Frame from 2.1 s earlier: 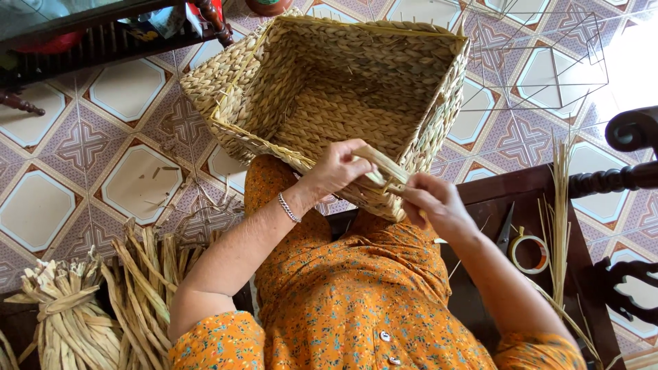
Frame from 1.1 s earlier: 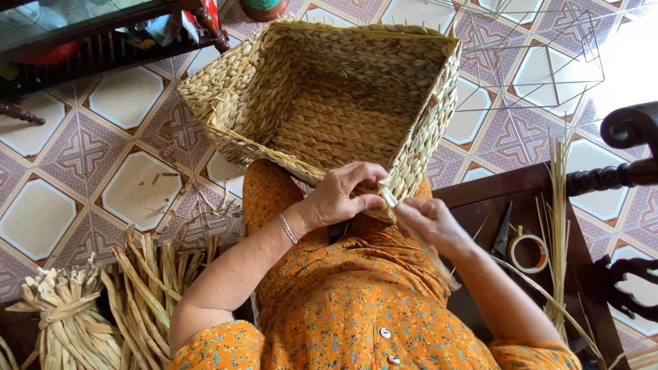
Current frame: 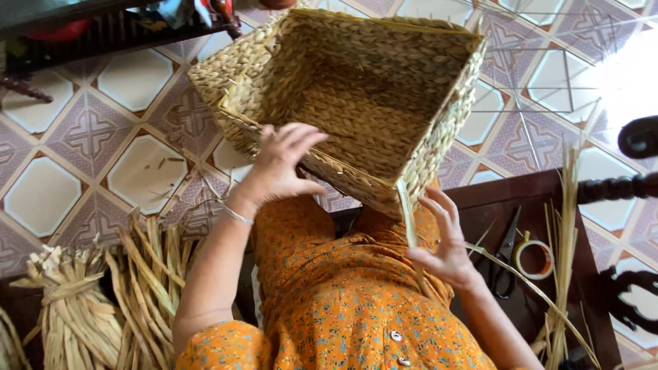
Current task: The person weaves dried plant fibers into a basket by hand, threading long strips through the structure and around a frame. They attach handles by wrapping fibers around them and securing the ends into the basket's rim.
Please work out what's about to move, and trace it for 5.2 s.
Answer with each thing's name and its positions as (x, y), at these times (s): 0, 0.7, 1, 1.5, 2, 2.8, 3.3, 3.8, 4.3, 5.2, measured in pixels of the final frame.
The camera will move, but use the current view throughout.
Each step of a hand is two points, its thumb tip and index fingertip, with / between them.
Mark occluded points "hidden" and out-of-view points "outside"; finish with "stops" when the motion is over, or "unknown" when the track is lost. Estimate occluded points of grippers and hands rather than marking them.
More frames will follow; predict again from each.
woven rectangular basket: (350, 105) (353, 106) (331, 129) (326, 136) (326, 133) (323, 132) (321, 131) (320, 133) stops
flat dried fiber strip: (410, 234) (475, 163) (465, 125) (444, 121) (449, 117) stops
left hand: (326, 192)/(325, 133) (357, 113)/(342, 107) (359, 105)/(337, 102) (340, 104)/(326, 110) (333, 109)/(326, 110) (396, 91)/(406, 88) (383, 112)/(398, 99) (363, 105)/(360, 100) (368, 103)/(376, 94) (361, 122)/(374, 99)
right hand: (404, 245)/(422, 199) (452, 171)/(453, 164) (454, 144)/(447, 146) (428, 144)/(433, 132) (420, 114)/(439, 88) (415, 116)/(419, 94) (413, 114)/(411, 96) (414, 112)/(411, 91) (398, 121)/(395, 96) (399, 121)/(388, 105)

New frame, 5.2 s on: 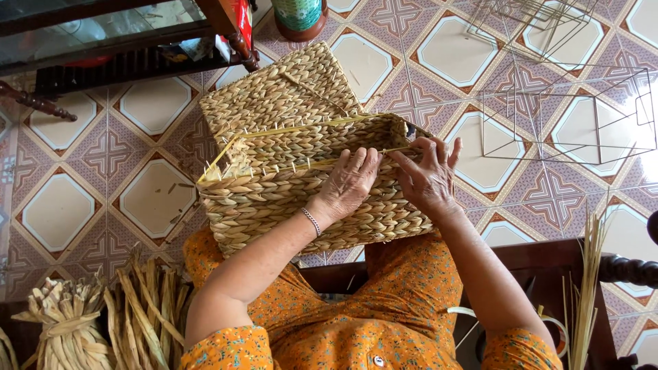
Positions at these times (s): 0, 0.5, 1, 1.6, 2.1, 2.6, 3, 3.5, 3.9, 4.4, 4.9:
woven rectangular basket: (319, 183) (323, 184) (324, 185) (332, 185) (334, 185) (335, 183) (338, 181) stops
left hand: (364, 173)/(378, 151) (365, 167)/(374, 149) (353, 157)/(354, 153) (357, 159)/(356, 155) (350, 160)/(353, 150) (320, 157)/(322, 151) (312, 166)/(316, 163) (309, 173)/(311, 165) (303, 195)/(306, 170) (304, 181)/(307, 157) (259, 178)/(244, 163)
right hand: (404, 172)/(392, 156) (405, 172)/(389, 155) (403, 165)/(384, 152) (381, 180)/(369, 157) (380, 176)/(369, 158) (350, 183)/(341, 162) (336, 183)/(320, 165) (335, 182)/(321, 164) (334, 182)/(319, 166) (335, 176)/(319, 160) (336, 174)/(313, 156)

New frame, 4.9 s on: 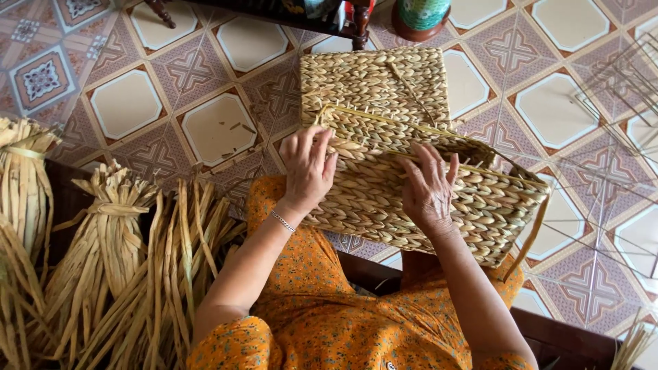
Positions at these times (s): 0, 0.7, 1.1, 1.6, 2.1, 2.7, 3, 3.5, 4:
woven rectangular basket: (416, 185) (418, 184) (419, 187) (422, 183) (424, 181) (418, 192) (407, 198) (398, 191) (424, 176)
flat dried fiber strip: (533, 236) (533, 236) (533, 236) (533, 236) (533, 236) (533, 236) (533, 236) (537, 245) (574, 257)
left hand: (339, 153)/(336, 134) (331, 162)/(347, 148) (353, 170)/(350, 142) (345, 137)/(341, 123) (366, 142)/(363, 145) (362, 134)/(355, 144) (429, 153)/(427, 144) (433, 182)/(435, 173) (464, 208)/(457, 206)
right hand: (413, 181)/(402, 156) (395, 177)/(387, 160) (395, 171)/(387, 153) (397, 174)/(389, 150) (396, 178)/(385, 152) (500, 226)/(512, 214) (524, 247)/(532, 237) (495, 250)/(496, 249) (517, 256)/(523, 251)

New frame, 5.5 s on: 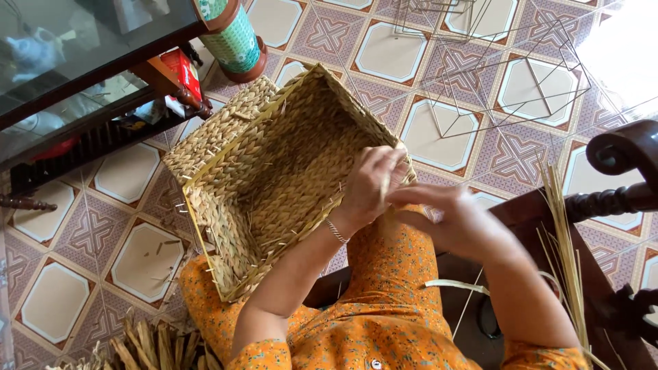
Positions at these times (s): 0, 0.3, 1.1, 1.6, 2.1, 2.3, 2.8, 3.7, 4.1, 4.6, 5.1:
flat dried fiber strip: (387, 183) (344, 148) (360, 123) (374, 117) (377, 116) (378, 119) (410, 183) (418, 196) (429, 190) (361, 105) (369, 110)
left hand: (402, 169)/(398, 147) (348, 140)/(354, 134) (343, 128)/(334, 132) (382, 145)/(381, 137) (389, 149)/(387, 140) (390, 148)/(385, 129) (396, 160)/(393, 137) (390, 157)/(386, 152) (397, 158)/(397, 140) (388, 131)/(386, 137) (360, 105)/(364, 76)
right hand: (405, 207)/(396, 196) (400, 156)/(399, 135) (394, 153)/(399, 139) (393, 158)/(411, 150) (393, 158)/(401, 151) (393, 159)/(401, 150) (429, 214)/(429, 207) (413, 185)/(415, 198) (429, 178)/(428, 194) (401, 157)/(401, 146) (397, 160)/(403, 148)

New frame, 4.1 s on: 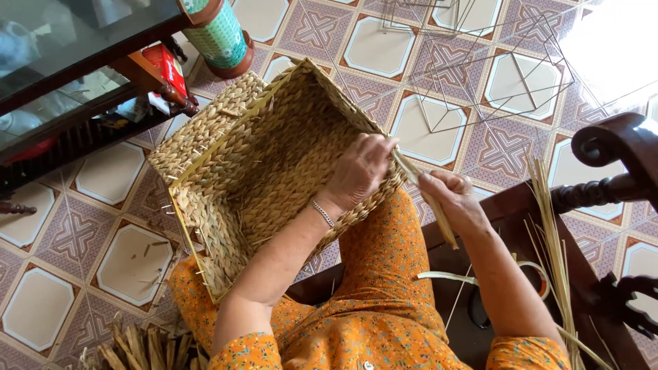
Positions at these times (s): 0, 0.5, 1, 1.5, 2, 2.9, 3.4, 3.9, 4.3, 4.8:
flat dried fiber strip: (425, 190) (355, 105) (363, 110) (377, 130) (379, 128) (391, 187) (390, 188) (389, 186) (358, 147) (356, 145)
left hand: (391, 158)/(391, 139) (381, 130)/(379, 136) (354, 103)/(357, 75) (378, 143)/(379, 138) (385, 153)/(385, 139) (383, 165)/(380, 146) (380, 164)/(380, 158) (381, 179)/(388, 148) (363, 146)/(362, 135) (345, 146)/(341, 118)
right hand: (423, 177)/(422, 193) (394, 156)/(395, 145) (391, 160)/(397, 147) (391, 159)/(407, 152) (391, 160)/(400, 157) (404, 227)/(400, 224) (390, 199)/(391, 202) (385, 206)/(392, 215) (390, 156)/(402, 132) (378, 165)/(399, 134)

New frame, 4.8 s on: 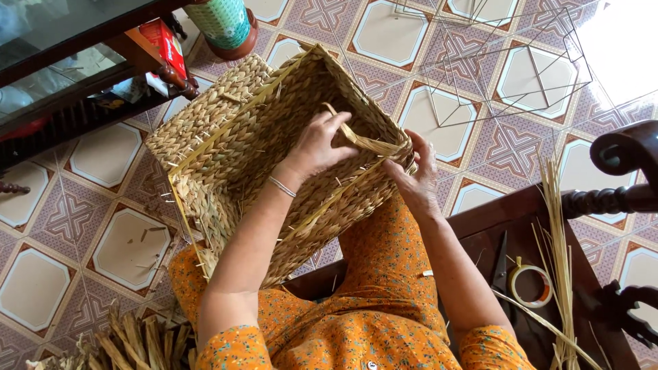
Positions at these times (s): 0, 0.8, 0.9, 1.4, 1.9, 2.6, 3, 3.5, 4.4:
flat dried fiber strip: (362, 141) (378, 145) (378, 145) (382, 147) (381, 146) (383, 146) (382, 146) (384, 152) (394, 184)
left hand: (351, 141)/(349, 113) (375, 154)/(378, 141) (377, 157)/(379, 145) (378, 160)/(377, 152) (380, 159)/(381, 151) (381, 158)/(381, 152) (379, 158)/(382, 154) (381, 161)/(380, 155) (382, 168)/(388, 155)
right hand: (384, 162)/(407, 131) (383, 166)/(411, 131) (385, 166)/(412, 131) (386, 165)/(414, 151) (387, 168)/(394, 166) (386, 168)/(392, 164) (386, 169)/(391, 164) (380, 174)/(389, 171) (413, 212)/(409, 203)

